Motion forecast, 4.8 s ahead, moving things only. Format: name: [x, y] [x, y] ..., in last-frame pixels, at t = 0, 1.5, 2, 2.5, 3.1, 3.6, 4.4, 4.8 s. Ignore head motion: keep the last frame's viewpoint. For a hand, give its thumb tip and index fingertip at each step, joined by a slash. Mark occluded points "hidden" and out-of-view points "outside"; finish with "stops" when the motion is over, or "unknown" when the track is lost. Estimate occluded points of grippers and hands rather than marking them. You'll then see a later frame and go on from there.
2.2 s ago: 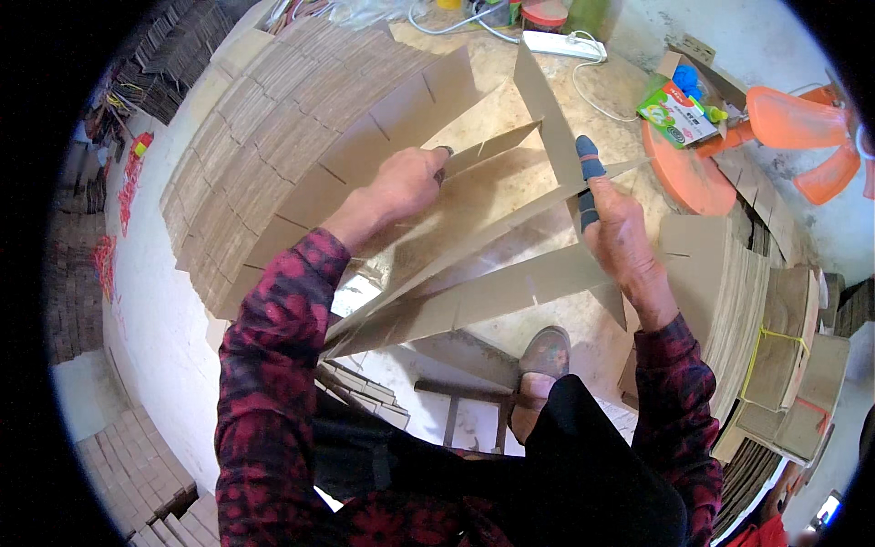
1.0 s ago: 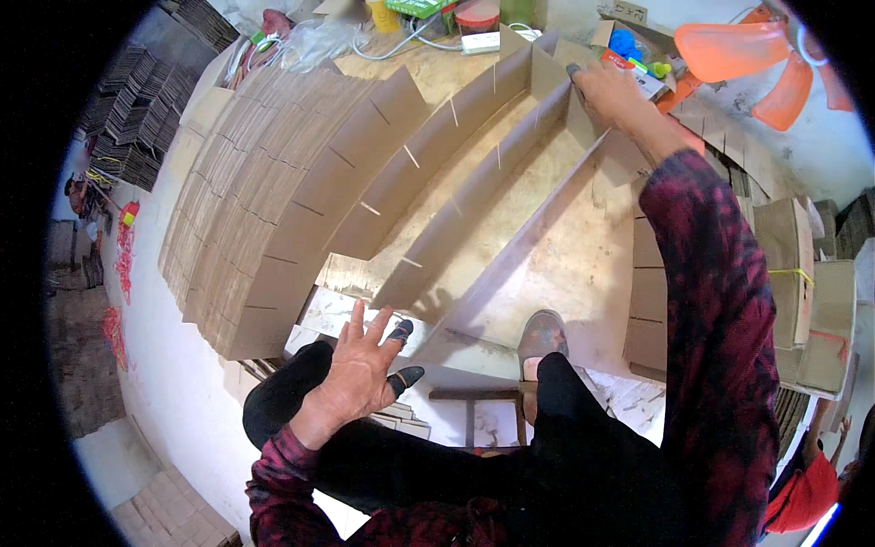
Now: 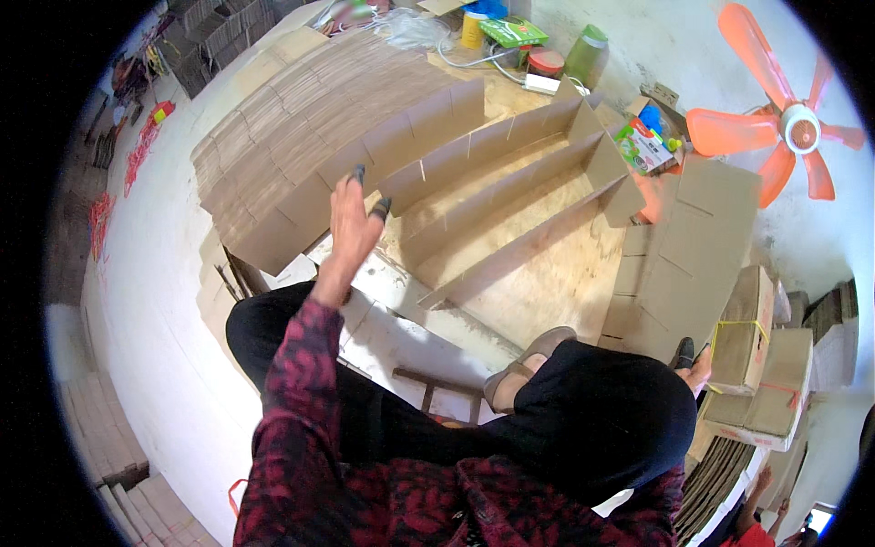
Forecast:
long slotted cardboard strip: [526, 249] [465, 308] [443, 304] [443, 304] [443, 304] [504, 299] [470, 312] [468, 317]
long slotted cardboard strip: [465, 153] [465, 153] [465, 153] [380, 223] [417, 195] [420, 220] stops
short slotted cardboard strip: [700, 260] [449, 236] [438, 218] [424, 215] [419, 254] [357, 284] stops
short slotted cardboard strip: hidden [506, 208] [506, 208] [506, 208] [506, 208] [523, 225] [469, 243] [441, 248]
left hand: [378, 204]/[361, 180] [424, 319]/[429, 308] [374, 221]/[364, 195] [368, 229]/[368, 221] [370, 220]/[370, 212] [482, 304]/[489, 291] [446, 328]/[443, 322] [446, 329]/[446, 320]
right hand: [686, 341]/[689, 340] [506, 267]/[492, 215] [510, 278]/[499, 227] [514, 279]/[489, 227] [488, 293]/[476, 281] [560, 221]/[579, 196] [528, 226]/[504, 201] [484, 227]/[461, 206]

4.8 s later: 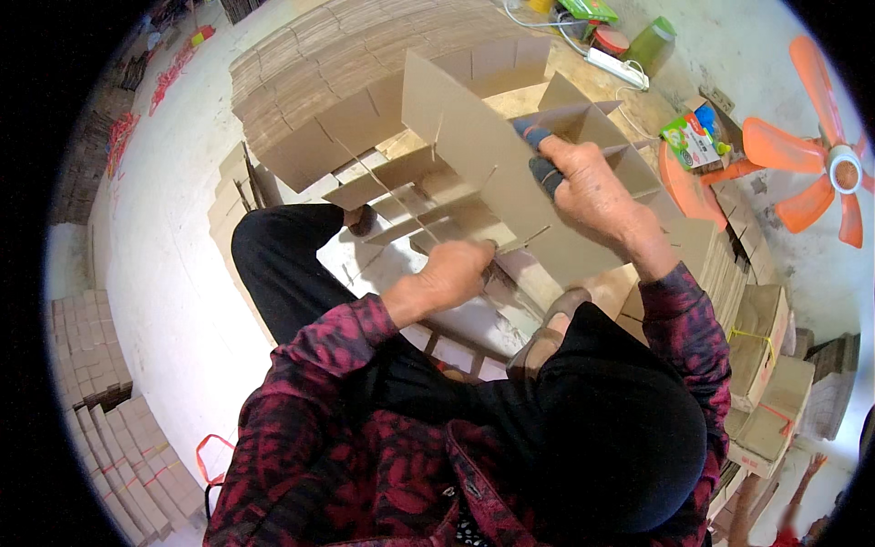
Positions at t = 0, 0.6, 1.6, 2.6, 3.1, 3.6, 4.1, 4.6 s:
long slotted cardboard strip: [506, 260] [511, 242] [544, 251] [531, 245] [533, 239] [571, 251] [578, 250] [574, 242]
short slotted cardboard strip: [506, 171] [469, 198] [455, 189] stops
short slotted cardboard strip: [684, 246] [684, 246] [723, 270] [579, 160] [527, 166] [508, 179] stops
short slotted cardboard strip: hidden hidden [671, 277] [671, 277] [671, 277] [671, 277] [735, 255] [638, 165]
left hand: [477, 270]/[479, 261] [453, 265]/[458, 254] [494, 253]/[501, 245] [503, 259]/[514, 244] [502, 260]/[506, 246] [489, 250]/[501, 237] [533, 242]/[545, 228] [552, 251]/[555, 242]
right hand: [545, 168]/[525, 142] [545, 239]/[537, 220] [718, 318]/[720, 313] [626, 213]/[612, 171] [572, 227]/[563, 211] [668, 293]/[689, 283] [722, 303]/[735, 290] [675, 212]/[676, 179]

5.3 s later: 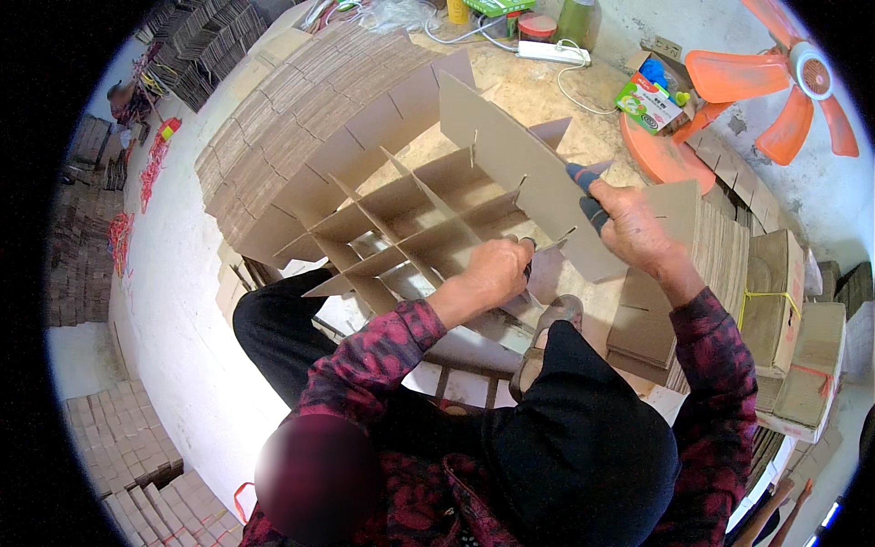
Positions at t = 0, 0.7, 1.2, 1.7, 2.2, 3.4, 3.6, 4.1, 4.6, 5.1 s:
long slotted cardboard strip: [536, 257] [497, 281] hidden hidden hidden hidden hidden hidden hidden hidden
long slotted cardboard strip: [424, 185] [445, 186] hidden hidden hidden hidden hidden hidden hidden hidden
short slotted cardboard strip: [390, 239] [406, 250] hidden hidden hidden hidden hidden hidden hidden hidden
short slotted cardboard strip: [437, 202] [459, 231] hidden hidden hidden hidden hidden hidden hidden hidden
short slotted cardboard strip: [526, 178] [550, 229] hidden hidden hidden hidden hidden hidden hidden hidden
short slotted cardboard strip: [654, 280] [654, 280] [654, 280] [654, 280] [619, 154] [525, 52] [541, 61] [512, 72] [493, 82] [492, 84]
long slotted cardboard strip: hidden hidden hidden [359, 167] [366, 154] [428, 173] [430, 188] [454, 210] [441, 263] [447, 244]
long slotted cardboard strip: hidden hidden hidden hidden hidden [354, 137] [354, 137] [354, 137] [378, 116] [377, 124]
left hand: [519, 269]/[521, 260] [396, 339]/[419, 293] [311, 239]/[314, 227] [220, 369]/[203, 363] [384, 121]/[388, 104] [467, 136]/[475, 127] [476, 147]/[481, 139] [493, 165]/[495, 155] [376, 97]/[367, 82] [369, 96]/[375, 90]
right hand: [596, 215]/[585, 198] [490, 212]/[488, 197] [665, 339]/[678, 322] [703, 338]/[713, 330] [675, 319]/[680, 306] [554, 132]/[559, 74] [562, 143]/[573, 83] [550, 167]/[550, 127] [543, 140]/[540, 117] [540, 145]/[535, 100]

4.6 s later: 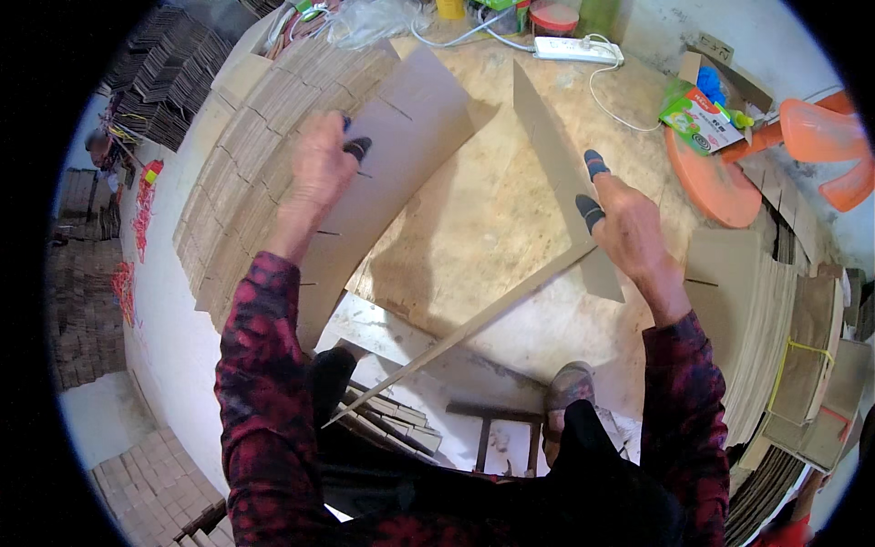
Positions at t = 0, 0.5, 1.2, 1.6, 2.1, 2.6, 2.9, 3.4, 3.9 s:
short slotted cardboard strip: [563, 178] [566, 174] [561, 168] [574, 187] [573, 228] [575, 205] [582, 197] [601, 216] [584, 230]
long slotted cardboard strip: [472, 325] [477, 304] [483, 298] [493, 311] [485, 330] [481, 332] [504, 326] [509, 349] [511, 362]
long slotted cardboard strip: [369, 178] [371, 202] [422, 250] [452, 269] [469, 273] [466, 294] [479, 296] [495, 310] [501, 334]
long slotted cardboard strip: hidden hidden [335, 244] [335, 244] [335, 244] [385, 246] [413, 254] [435, 240] [443, 262]
left hand: [361, 147]/[344, 128] [351, 157]/[358, 148] [447, 229]/[450, 216] [505, 233]/[512, 219] [476, 184]/[476, 154] [403, 209]/[409, 201] [435, 224]/[449, 211] [454, 204]/[471, 190] [470, 206]/[483, 189]
right hand: [599, 204]/[596, 172] [601, 218]/[594, 154] [613, 241]/[601, 165] [630, 268]/[617, 200] [600, 262]/[592, 216] [609, 261]/[605, 197] [619, 267]/[610, 200] [633, 273]/[620, 222] [632, 291]/[602, 231]

